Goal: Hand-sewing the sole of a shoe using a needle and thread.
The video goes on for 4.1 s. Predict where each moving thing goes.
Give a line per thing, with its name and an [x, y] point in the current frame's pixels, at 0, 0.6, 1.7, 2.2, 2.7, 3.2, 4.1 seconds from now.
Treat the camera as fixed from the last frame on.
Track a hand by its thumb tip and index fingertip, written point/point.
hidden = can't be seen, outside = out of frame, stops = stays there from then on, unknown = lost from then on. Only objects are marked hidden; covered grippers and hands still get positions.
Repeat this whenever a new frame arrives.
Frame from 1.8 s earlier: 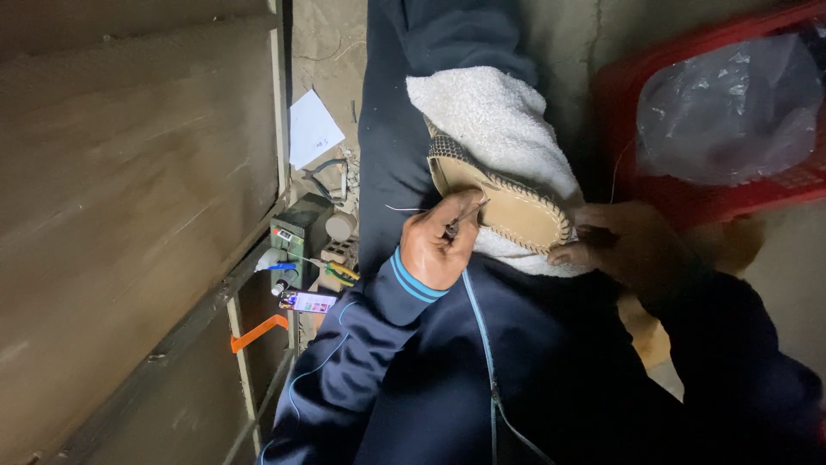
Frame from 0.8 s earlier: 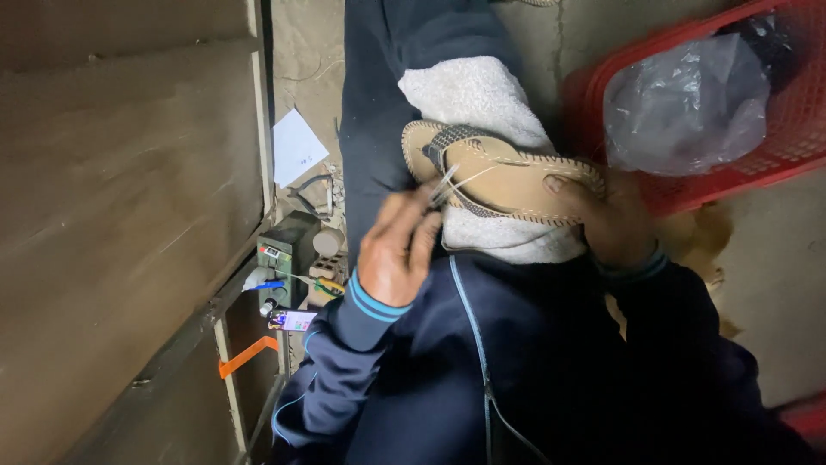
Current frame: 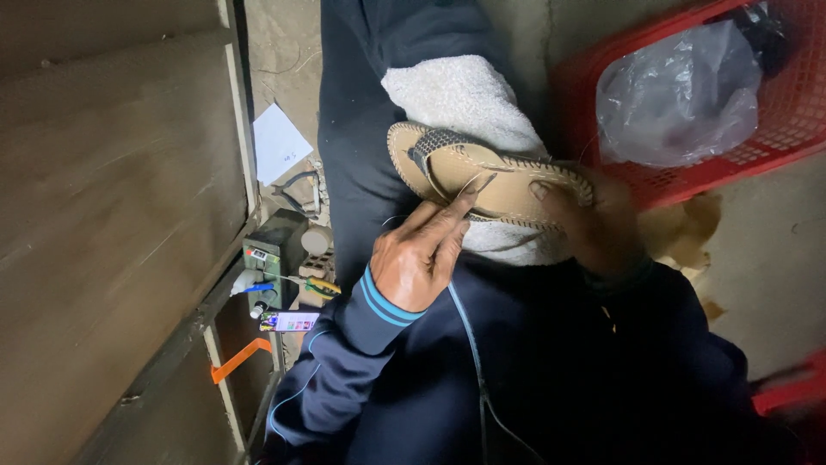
tan flip-flop with patterned strap: [488, 178] [486, 180] [472, 206] [466, 205] [469, 191] [466, 192] [457, 194]
sewing awl: [465, 199] [465, 198] [439, 219] [446, 223] [455, 215] stops
white thread: [470, 181] [470, 181] [470, 181] [470, 181] [470, 181] [470, 181] [451, 197]
left hand: [464, 222]/[479, 194] [455, 227]/[469, 201] [423, 247]/[448, 215] [434, 240]/[465, 214] [450, 234]/[477, 205] [452, 230]/[473, 197] [456, 220]/[474, 198]
right hand: [537, 191]/[539, 172] [526, 193]/[530, 173] [490, 245]/[491, 193] [484, 227]/[485, 196] [495, 219]/[495, 187] [495, 220]/[495, 186] [484, 229]/[486, 194]

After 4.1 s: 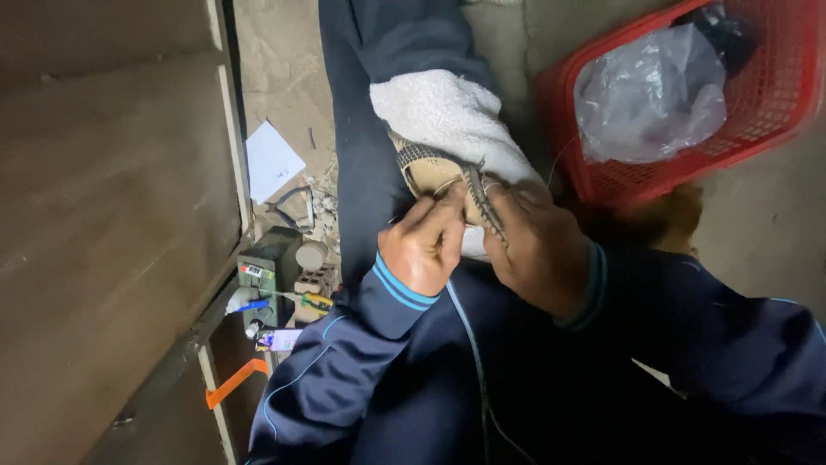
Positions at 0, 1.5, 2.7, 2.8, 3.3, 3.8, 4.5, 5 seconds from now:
tan flip-flop with patterned strap: [452, 185] [415, 203] [391, 210] [402, 205] [408, 206] [378, 220] [425, 203] [462, 193]
sewing awl: [445, 204] [384, 210] [351, 241] [353, 225] [360, 248] [363, 242] [394, 268] [414, 213]
white thread: [447, 185] [453, 178] [394, 199] [411, 197] [377, 229] [356, 230] [403, 230] [431, 200]
left hand: [452, 210]/[468, 188] [394, 200]/[402, 207] [363, 220]/[360, 248] [371, 228]/[348, 243] [371, 240]/[366, 263] [387, 226]/[364, 207] [412, 233]/[399, 270] [434, 206]/[434, 203]
right hand: [480, 217]/[479, 183] [485, 208]/[483, 214] [419, 208]/[402, 185] [420, 215]/[403, 193] [461, 227]/[442, 238] [391, 275]/[380, 207] [444, 222]/[461, 220] [490, 207]/[502, 192]

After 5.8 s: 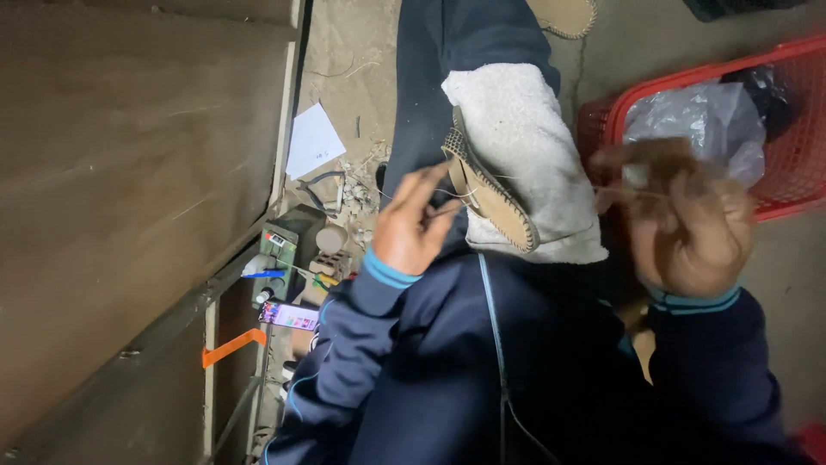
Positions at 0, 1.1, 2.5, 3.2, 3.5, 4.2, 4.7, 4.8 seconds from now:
tan flip-flop with patterned strap: [488, 194] [520, 177] [518, 166] [506, 162] [507, 156] [505, 158] [471, 185] [456, 186]
sewing awl: [432, 211] [488, 209] [515, 175] [492, 185] [496, 179] [495, 184] [454, 191] [439, 188]
white thread: [497, 183] [436, 193] [504, 164] [500, 163] [500, 163] [494, 168] [489, 172] [528, 153]
left hand: [453, 204]/[450, 162] [502, 187]/[513, 176] [499, 202]/[516, 180] [490, 197]/[521, 176] [497, 191]/[526, 162] [500, 189]/[525, 170] [459, 198]/[459, 195] [432, 201]/[436, 194]
right hand: [676, 178]/[658, 227] [524, 215]/[538, 169] [552, 185]/[545, 170] [525, 184]/[532, 176] [525, 180]/[530, 169] [528, 186]/[536, 172] [583, 165]/[569, 165] [598, 144]/[616, 118]

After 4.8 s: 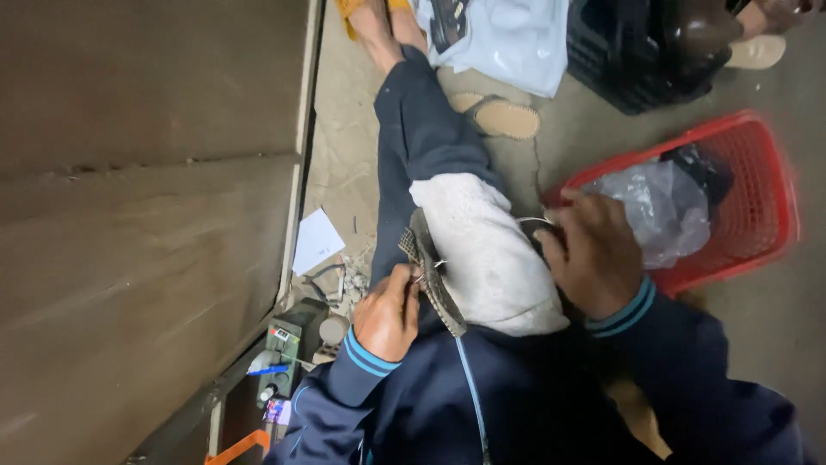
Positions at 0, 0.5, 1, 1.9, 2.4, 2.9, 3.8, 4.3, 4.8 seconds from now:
tan flip-flop with patterned strap: [431, 274] [434, 280] [440, 274] [429, 272] [429, 289] [421, 286] [413, 277] [448, 269] [442, 271]
sewing awl: [417, 276] [415, 288] [422, 282] [400, 297] [396, 301] [365, 308] [383, 301] [424, 292] [423, 349]
white thread: [484, 243] [461, 289] [452, 269] [437, 268] [414, 283] [397, 294] [409, 283] [435, 279] [438, 300]
left hand: [411, 288]/[415, 282] [423, 291]/[423, 292] [430, 279]/[426, 290] [422, 286]/[399, 313] [415, 289]/[400, 307] [375, 311]/[355, 329] [378, 286]/[392, 300] [438, 285]/[438, 276] [446, 322]/[436, 346]
right hand: [541, 230]/[549, 210] [482, 294]/[470, 292] [473, 267]/[459, 253] [443, 278]/[427, 250] [441, 281]/[421, 285] [439, 297]/[409, 280] [412, 351]/[406, 293] [467, 292]/[462, 263] [454, 294]/[464, 283]

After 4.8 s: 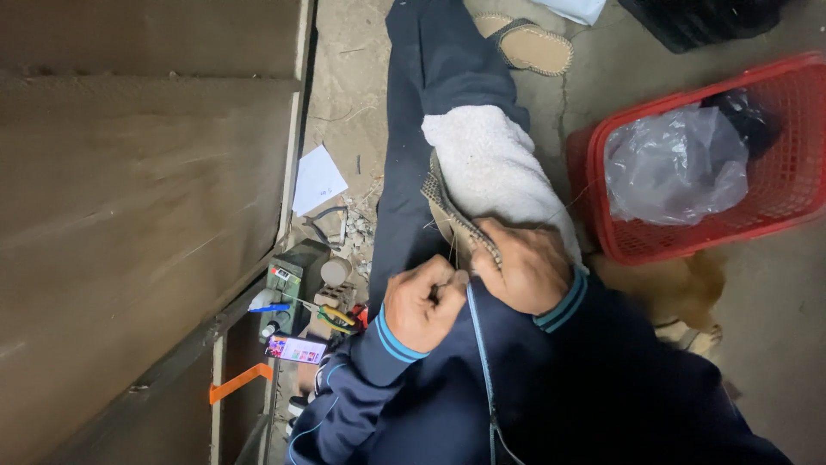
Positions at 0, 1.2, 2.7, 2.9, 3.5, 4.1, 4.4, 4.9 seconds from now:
tan flip-flop with patterned strap: [457, 217] [442, 225] [480, 218] [484, 216] [506, 204] [505, 199] stops
sewing awl: [434, 298] [304, 267] [464, 255] [470, 254] [484, 221] [502, 197] [506, 199] [499, 208]
white thread: [453, 248] [395, 237] [425, 231] [432, 230] [497, 207] [493, 194] stops
left hand: [459, 272]/[447, 296] [320, 265]/[308, 260] [473, 239]/[481, 226] [473, 234]/[483, 230] [495, 226]/[499, 214] [490, 223]/[508, 202] [491, 227]/[507, 205] [482, 233]/[500, 215]
right hand: [470, 242]/[480, 231] [464, 237]/[468, 230] [507, 248]/[517, 227] [517, 238]/[531, 240] [538, 217]/[540, 216] [538, 208]/[536, 198] [534, 209]/[533, 202] [530, 213]/[531, 212]

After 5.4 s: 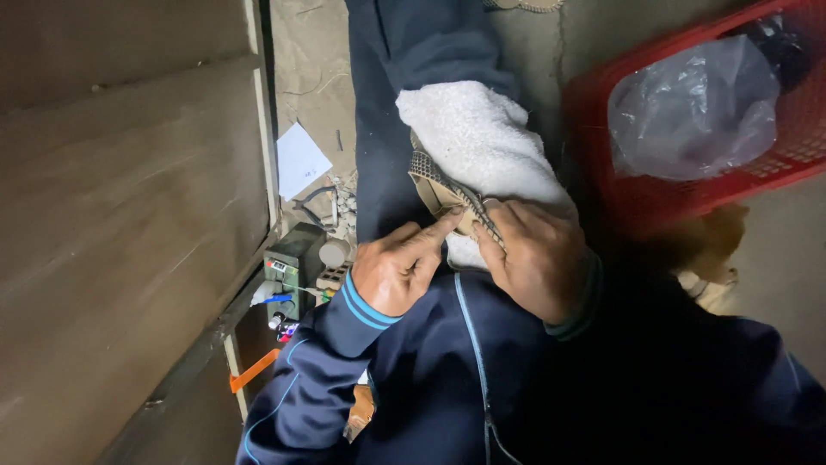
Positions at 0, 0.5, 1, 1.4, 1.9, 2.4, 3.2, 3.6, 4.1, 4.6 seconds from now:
tan flip-flop with patterned strap: [454, 200] [451, 193] [423, 220] [424, 219] [425, 223] [412, 224] [419, 226] [406, 235] [422, 230] [441, 217]
sewing awl: [441, 226] [450, 222] [396, 242] [400, 237] [409, 235] [375, 252] [377, 251] [392, 253] [410, 290] [408, 234]
white thread: [484, 197] [489, 197] [442, 216] [438, 228] [435, 225] [420, 236] [383, 248] [413, 232] [428, 249] [454, 227]
left hand: [434, 241]/[458, 215] [447, 236]/[472, 211] [403, 245]/[408, 236] [408, 233]/[413, 234] [412, 236]/[413, 243] [385, 241]/[387, 247] [368, 250]/[395, 266] [415, 240]/[406, 232] [431, 265]/[428, 286] [427, 224]/[418, 219]
right hand: [473, 223]/[484, 207] [478, 224]/[487, 203] [540, 172]/[563, 180] [454, 233]/[449, 232] [439, 226]/[428, 217] [442, 233]/[417, 200] [480, 304]/[463, 310] [412, 289]/[414, 226] [443, 271]/[484, 272] [472, 257]/[515, 264]

